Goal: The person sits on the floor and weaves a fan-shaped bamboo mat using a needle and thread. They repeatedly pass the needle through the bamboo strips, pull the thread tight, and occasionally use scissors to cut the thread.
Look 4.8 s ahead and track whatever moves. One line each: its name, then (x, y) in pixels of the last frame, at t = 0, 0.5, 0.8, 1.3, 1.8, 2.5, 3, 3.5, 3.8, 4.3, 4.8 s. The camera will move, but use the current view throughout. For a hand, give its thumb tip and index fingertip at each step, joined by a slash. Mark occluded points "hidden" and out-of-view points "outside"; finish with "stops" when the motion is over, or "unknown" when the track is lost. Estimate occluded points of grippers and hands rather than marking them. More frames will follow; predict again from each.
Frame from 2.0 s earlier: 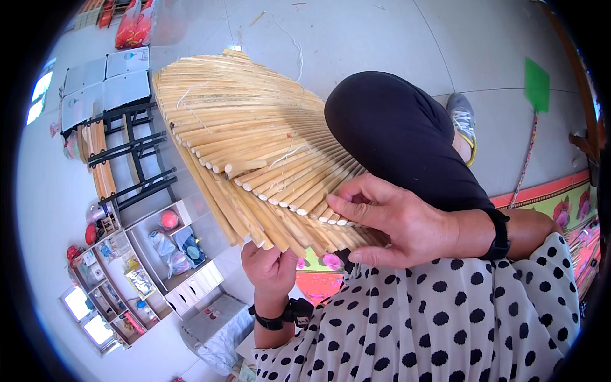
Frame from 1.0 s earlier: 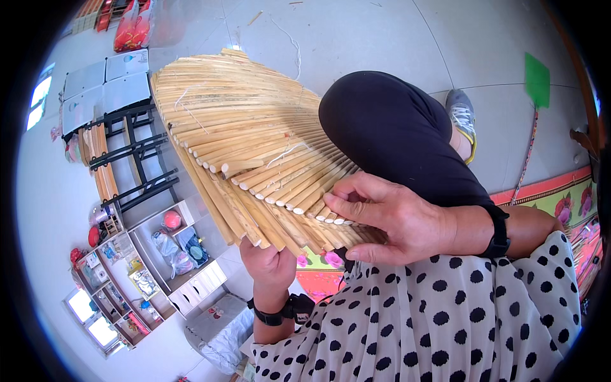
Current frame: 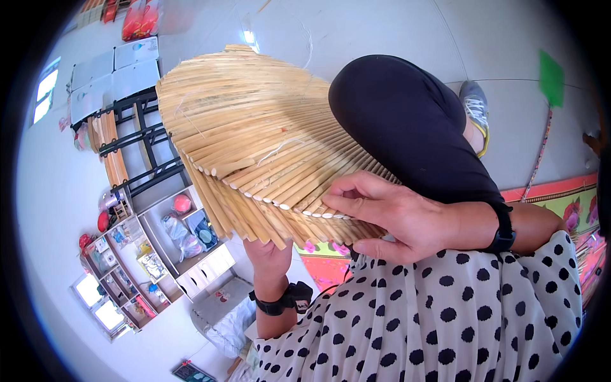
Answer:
woven bamboo mat with rim: (267, 138) (271, 156) (272, 160) (272, 162) (272, 161) (271, 159) (271, 160) (270, 161) (264, 154) (255, 124) (300, 102)
needle with white thread: hidden hidden hidden hidden hidden hidden hidden hidden hidden (343, 200) (349, 173)
left hand: (291, 222)/(280, 204) (287, 236)/(268, 218) (291, 242)/(275, 224) (289, 240)/(281, 227) (288, 240)/(282, 227) (292, 240)/(282, 226) (293, 240)/(279, 225) (298, 242)/(291, 229) (298, 229)/(288, 214) (317, 193)/(316, 186) (298, 181)/(288, 171)
right hand: (362, 243)/(334, 201) (360, 246)/(327, 219) (361, 242)/(336, 218) (362, 238)/(338, 213) (360, 238)/(337, 211) (351, 252)/(326, 212) (344, 256)/(321, 215) (345, 260)/(319, 218) (347, 254)/(322, 207) (359, 216)/(348, 170) (388, 186)/(384, 144)

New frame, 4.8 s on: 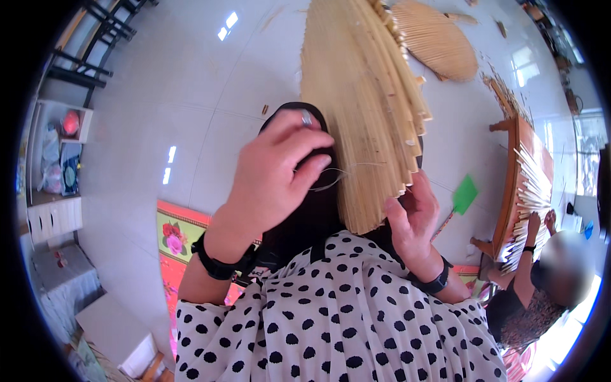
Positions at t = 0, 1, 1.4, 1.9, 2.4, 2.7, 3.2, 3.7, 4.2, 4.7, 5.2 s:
dark metal scissors: hidden (244, 215) (225, 199) (309, 153) (339, 163) (345, 167) (346, 171) (303, 185) (333, 225) (307, 208) (240, 230)
needle with white thread: (329, 178) (329, 178) (329, 178) (329, 178) (329, 178) (339, 182) (335, 181) (318, 168) (299, 173) (316, 220) (321, 217)
left hand: (314, 157)/(320, 141) (251, 226)/(243, 216) (224, 196)/(227, 196) (283, 171)/(273, 165) (309, 172)/(300, 164) (313, 172)/(306, 165) (314, 181)/(303, 177) (266, 191)/(258, 184) (292, 246)/(281, 237) (280, 231)/(276, 224) (242, 237)/(236, 236)
right hand: (389, 198)/(396, 168) (403, 202)/(412, 179) (393, 189)/(405, 176) (394, 183)/(403, 177) (393, 184)/(404, 175) (387, 185)/(401, 175) (381, 182)/(395, 175) (400, 175)/(410, 184) (397, 225)/(414, 208) (391, 245)/(392, 236) (389, 255)/(393, 242)

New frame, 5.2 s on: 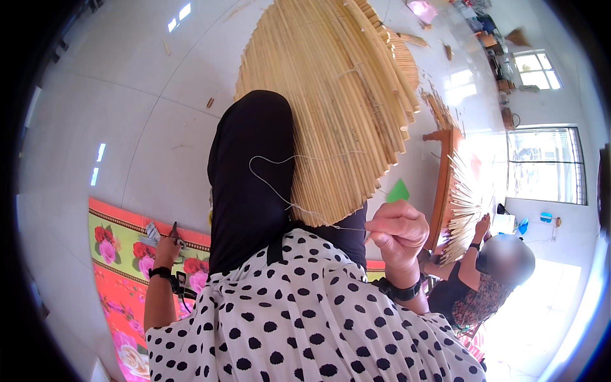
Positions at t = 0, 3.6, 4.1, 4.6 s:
needle with white thread: (291, 204) hidden hidden (245, 200)
right hand: (362, 238)/(365, 225) (361, 168)/(366, 166) (359, 169)/(365, 166) (360, 170)/(365, 171)

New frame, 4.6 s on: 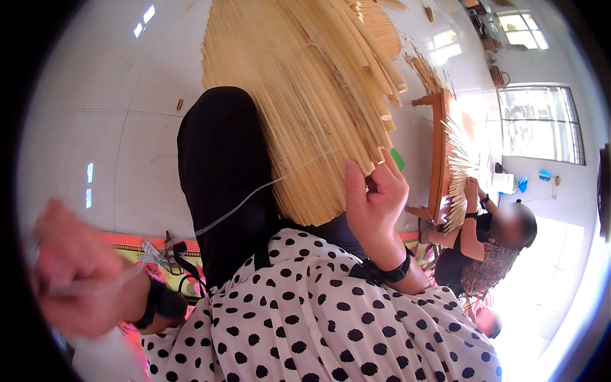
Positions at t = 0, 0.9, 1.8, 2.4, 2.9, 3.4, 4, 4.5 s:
woven bamboo mat with rim: (301, 91) (308, 88) (310, 89) (311, 89) (311, 89) (311, 89) (304, 83) (222, 92)
needle with white thread: (224, 216) (334, 160) (334, 161) (335, 162) (336, 162) (336, 162) (339, 155) hidden
left hand: (64, 244)/(69, 230) (307, 175)/(315, 163) (308, 176)/(316, 165) (310, 176)/(316, 166) (308, 177)/(316, 167) (308, 177)/(315, 167) (309, 165)/(312, 162) (246, 218)/(253, 203)
right hand: (347, 164)/(354, 164) (359, 168)/(360, 161) (358, 169)/(360, 157) (357, 171)/(359, 159) (357, 172)/(360, 159) (357, 172)/(359, 158) (351, 173)/(358, 165) (296, 216)/(303, 170)

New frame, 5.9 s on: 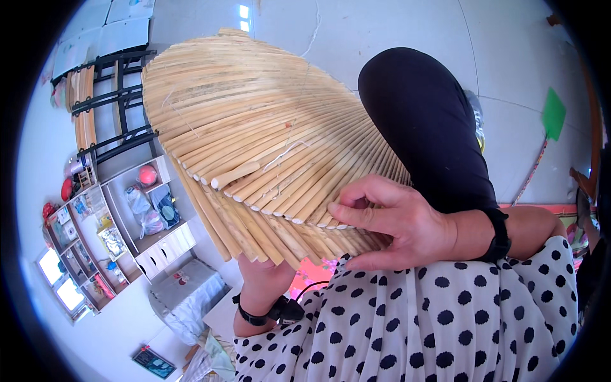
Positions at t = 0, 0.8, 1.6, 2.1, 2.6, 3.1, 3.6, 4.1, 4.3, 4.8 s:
woven bamboo mat with rim: (267, 138) (267, 137) (244, 153) (242, 146) (299, 70) (342, 59) (396, 45) (374, 81) (370, 68) (375, 74)
left hand: (300, 243)/(285, 218) (300, 240)/(292, 219) (191, 110)/(172, 96) (195, 140)/(165, 125) (233, 133)/(216, 127) (298, 129)/(286, 117) (395, 187)/(365, 149) (446, 215)/(403, 145) (443, 223)/(430, 175) (446, 205)/(424, 179)
right hand: (354, 265)/(330, 210) (357, 259)/(333, 208) (359, 236)/(338, 191) (350, 200)/(320, 176) (378, 98)/(370, 102) (391, 55)/(393, 49) (432, 4)/(442, 6) (437, 48)/(444, 35) (444, 41)/(452, 29) (437, 52)/(451, 48)

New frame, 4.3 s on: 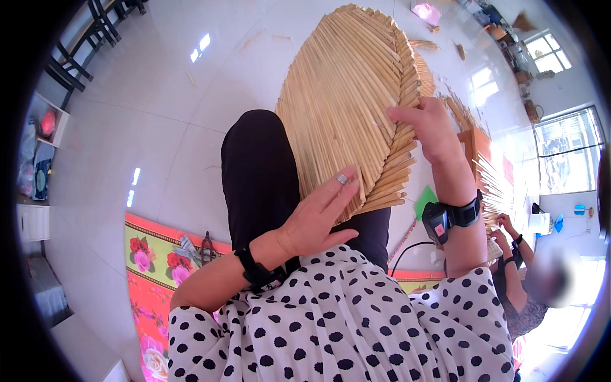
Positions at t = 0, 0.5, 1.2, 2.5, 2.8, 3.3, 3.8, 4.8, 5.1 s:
woven bamboo mat with rim: (346, 110) (347, 113) (345, 115) (339, 101) (338, 98) (342, 93) stops
needle with white thread: (269, 199) (269, 199) (269, 199) (269, 199) (364, 123) (365, 117) (367, 120) (277, 150) (364, 128)
left hand: (351, 231)/(357, 179) (360, 208)/(349, 185) (362, 206)/(353, 177) (348, 182)/(328, 156) (366, 151)/(366, 136) (368, 144)/(363, 138) (369, 144)/(369, 139) (165, 109)/(161, 105) (353, 147)/(352, 137)
right hand: (389, 110)/(390, 110) (387, 111)/(388, 116) (388, 113)/(390, 117) (377, 151)/(400, 137) (378, 151)/(393, 156) (381, 150)/(397, 163) (379, 148)/(397, 161) (373, 143)/(392, 158) (373, 145)/(393, 159)

